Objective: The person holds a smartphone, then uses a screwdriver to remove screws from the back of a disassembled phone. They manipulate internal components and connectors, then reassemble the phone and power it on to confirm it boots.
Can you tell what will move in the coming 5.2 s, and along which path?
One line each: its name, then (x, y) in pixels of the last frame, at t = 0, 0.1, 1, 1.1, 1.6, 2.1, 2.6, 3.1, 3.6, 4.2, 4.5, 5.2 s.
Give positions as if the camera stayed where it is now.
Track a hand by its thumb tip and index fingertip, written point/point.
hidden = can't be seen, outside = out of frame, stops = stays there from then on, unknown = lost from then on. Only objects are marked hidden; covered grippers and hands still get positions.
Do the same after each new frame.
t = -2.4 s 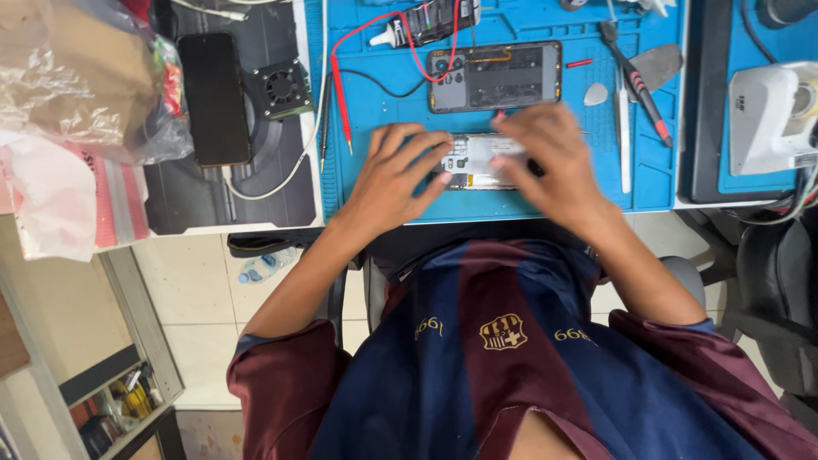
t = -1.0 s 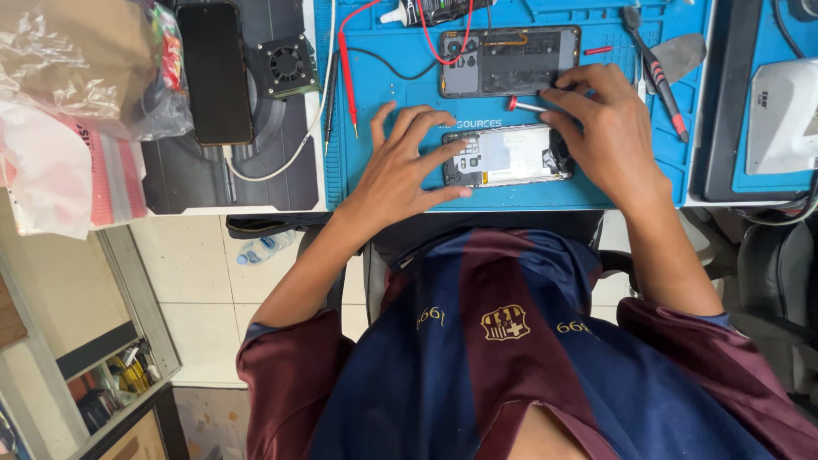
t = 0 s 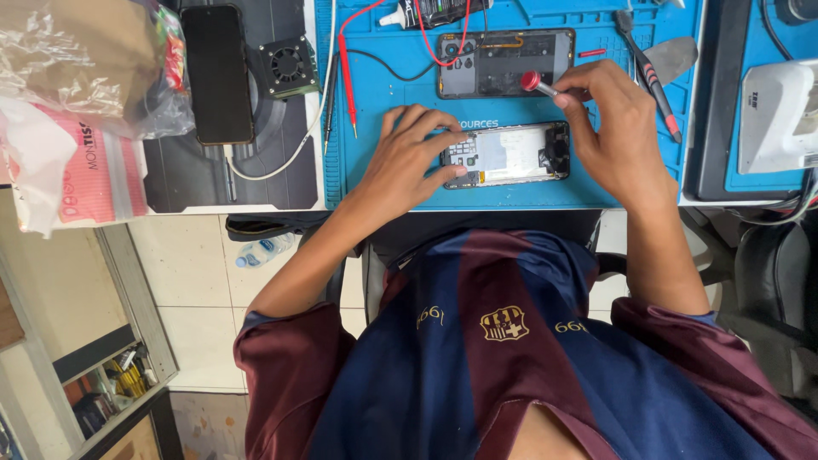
disassembled smartphone body: (505, 155) (505, 154) (500, 154) (499, 154) (499, 153) (499, 154) (498, 155) (497, 155) (512, 136) (549, 118) (534, 117) (515, 97)
silver screwdriver with red cap: (557, 93) (555, 99) (494, 140) (493, 140) (492, 132) (492, 137) (490, 137) (489, 136) (532, 112) (616, 69) (582, 37) outside
black motherboard cover with white sticker: (464, 157) (464, 157) (465, 158) (465, 158) (464, 157) (465, 160) (464, 161) (462, 164) (495, 133) (544, 97) (537, 95) (538, 84)
left hand: (464, 176)/(462, 139) (464, 180)/(462, 136) (461, 188)/(447, 135) (461, 190)/(447, 134) (463, 191)/(448, 135) (462, 190)/(449, 142) (462, 191)/(447, 145) (460, 202)/(451, 121) (489, 174)/(454, 59) (517, 157)/(533, 29) (491, 141)/(527, 25) (456, 119)/(532, 25)
right hand: (558, 97)/(564, 91) (552, 103)/(558, 93) (480, 178)/(474, 130) (479, 179)/(471, 130) (482, 179)/(479, 126) (482, 180)/(481, 134) (484, 182)/(473, 132) (482, 187)/(471, 131) (502, 176)/(504, 99) (524, 179)/(587, 75) (531, 133)/(583, 65) (573, 74)/(567, 39)

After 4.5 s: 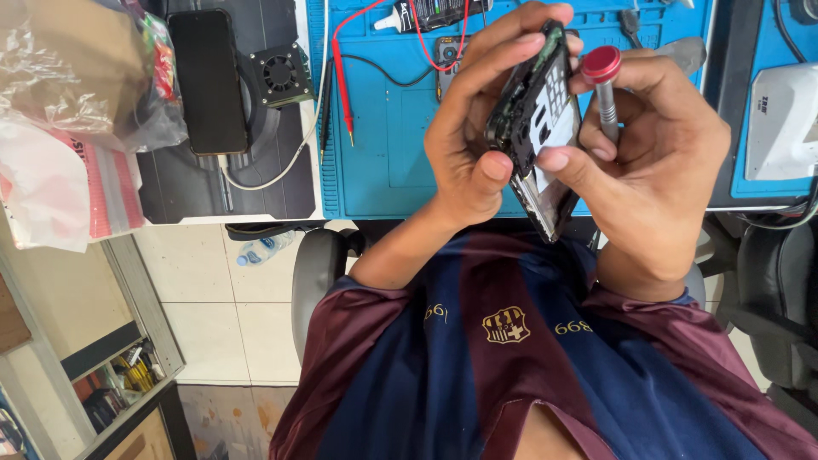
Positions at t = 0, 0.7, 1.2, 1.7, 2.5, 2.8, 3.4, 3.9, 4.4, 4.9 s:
disassembled smartphone body: (541, 138) (521, 121) (519, 116) (519, 121) (523, 123) (524, 122) (528, 123) (530, 122) (522, 107) (515, 95)
silver screwdriver with red cap: (608, 118) (607, 68) (615, 72) (627, 88) (641, 103) (641, 99) (644, 98) (637, 91) (585, 127) (569, 117)
black motherboard cover with white sticker: (543, 115) (544, 99) (550, 103) (550, 109) (551, 122) (553, 122) (558, 124) (556, 122) (526, 119) (523, 107)
left hand: (496, 166)/(533, 42) (459, 146)/(538, 43) (461, 140)/(552, 44) (463, 139)/(559, 46) (463, 138)/(566, 49) (465, 138)/(569, 48) (467, 135)/(574, 45) (470, 138)/(579, 44) (472, 115)/(543, 28) (464, 107)/(527, 20)
right hand: (537, 153)/(591, 83) (581, 92)/(574, 52) (586, 97)/(579, 55) (589, 117)/(601, 72) (580, 121)/(605, 93) (581, 118)/(607, 88) (584, 116)/(617, 86) (569, 118)/(607, 69) (532, 105)/(565, 70) (512, 127)/(571, 64)

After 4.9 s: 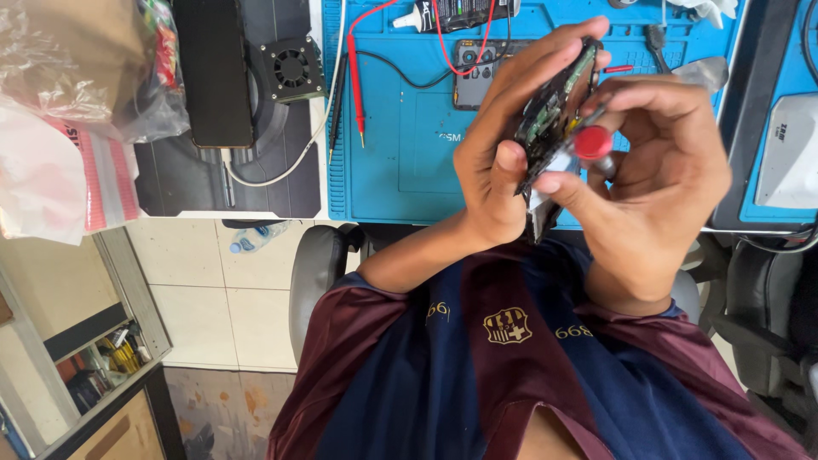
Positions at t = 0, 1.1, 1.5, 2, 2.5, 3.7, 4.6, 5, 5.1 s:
disassembled smartphone body: (553, 138) (568, 166) (565, 165) (564, 166) (562, 171) (549, 175) (522, 161) (523, 168) (527, 168)
silver screwdriver with red cap: (605, 164) (672, 152) (663, 150) (651, 150) (640, 144) (613, 136) (560, 135) (577, 119) (607, 82)
black motherboard cover with white sticker: (557, 147) (574, 134) (571, 133) (565, 135) (561, 135) (532, 139) (486, 159) (486, 174) (486, 174)
left hand: (502, 148)/(572, 58) (497, 146)/(593, 84) (487, 137)/(583, 81) (534, 149)/(580, 49) (527, 149)/(574, 49) (540, 124)/(536, 95) (481, 180)/(480, 114) (479, 189)/(466, 126) (480, 190)/(467, 129)
right hand: (545, 166)/(612, 109) (601, 132)/(662, 87) (599, 137)/(649, 100) (590, 139)/(638, 104) (577, 139)/(632, 99) (559, 134)/(570, 107) (536, 152)/(531, 124) (554, 121)/(558, 104) (582, 92)/(590, 82)

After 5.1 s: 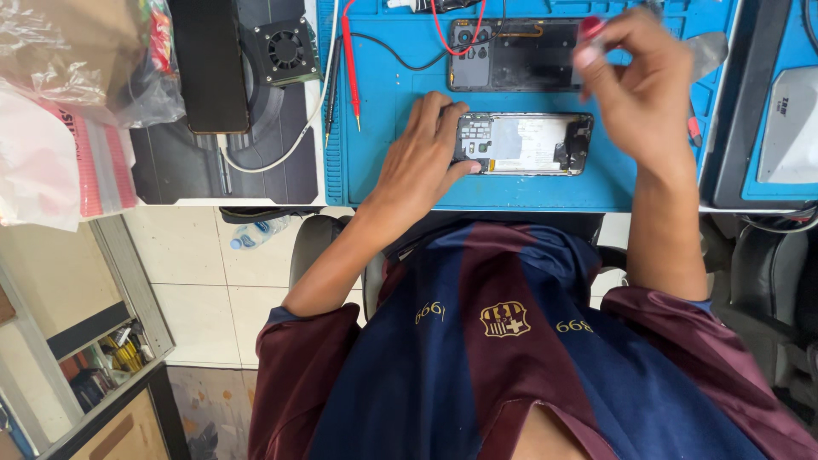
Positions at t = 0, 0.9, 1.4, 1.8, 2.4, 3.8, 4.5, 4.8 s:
silver screwdriver with red cap: (601, 49) (609, 40) (572, 60) (567, 65) (570, 76) (561, 98) (521, 159) (511, 160)
left hand: (476, 169)/(462, 106) (449, 133)/(451, 110) (452, 116)/(461, 113) (465, 110)/(469, 101) (482, 114)/(480, 86) (485, 148)/(486, 107) (481, 174)/(478, 122) (482, 175)/(479, 123)
right hand: (575, 60)/(583, 50) (581, 38)/(615, 29) (548, 69)/(576, 54) (544, 70)/(573, 53) (544, 82)/(581, 54) (531, 109)/(609, 42) (512, 167)/(529, 129) (512, 169)/(520, 134)

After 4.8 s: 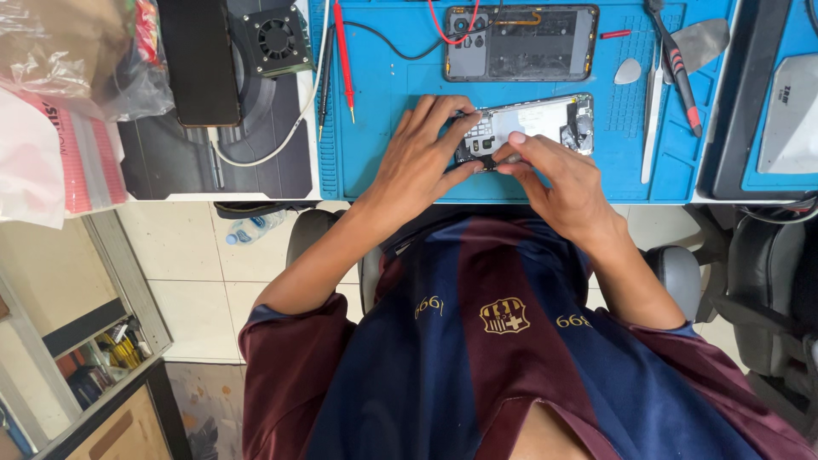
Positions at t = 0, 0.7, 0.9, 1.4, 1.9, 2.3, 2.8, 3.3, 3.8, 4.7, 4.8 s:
silver screwdriver with red cap: (509, 156) (500, 164) (517, 155) (509, 162) (509, 156) (540, 136) (550, 129) (551, 133) (539, 120) (483, 145) (483, 147)
left hand: (479, 170)/(476, 118) (479, 168)/(478, 117) (480, 170)/(477, 119) (479, 171)/(478, 117) (441, 101)/(436, 81) (431, 110)/(431, 95) (468, 137)/(462, 127) (480, 139)/(463, 111) (476, 137)/(455, 115) (462, 137)/(458, 110) (462, 137)/(457, 109)
right hand: (510, 164)/(518, 129) (496, 167)/(505, 150) (506, 167)/(517, 144) (503, 169)/(512, 154) (510, 155)/(515, 140) (543, 132)/(563, 103) (561, 126)/(600, 94) (563, 130)/(606, 99) (521, 128)/(589, 79) (484, 161)/(485, 123) (485, 162)/(486, 125)

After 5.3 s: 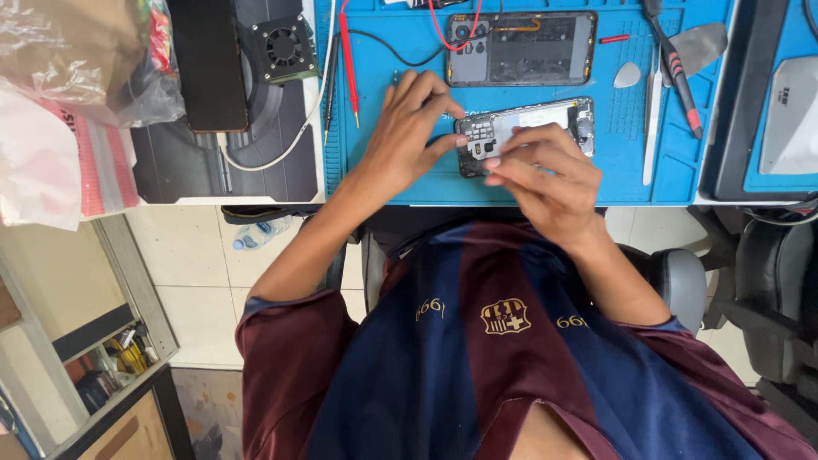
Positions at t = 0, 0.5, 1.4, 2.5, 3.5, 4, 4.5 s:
silver screwdriver with red cap: (489, 170) (476, 175) (507, 149) (511, 90) (493, 82) (483, 84) (476, 97)
left hand: (465, 144)/(457, 117) (465, 190)/(471, 86) (430, 123)/(424, 113) (456, 116)/(447, 98) (464, 125)/(445, 73) (466, 131)/(448, 91) (459, 143)/(468, 127)
right hand: (486, 176)/(491, 156) (476, 181)/(479, 159) (513, 143)/(518, 110) (527, 82)/(543, 38) (491, 85)/(502, 39) (482, 94)/(483, 51) (477, 98)/(473, 73)

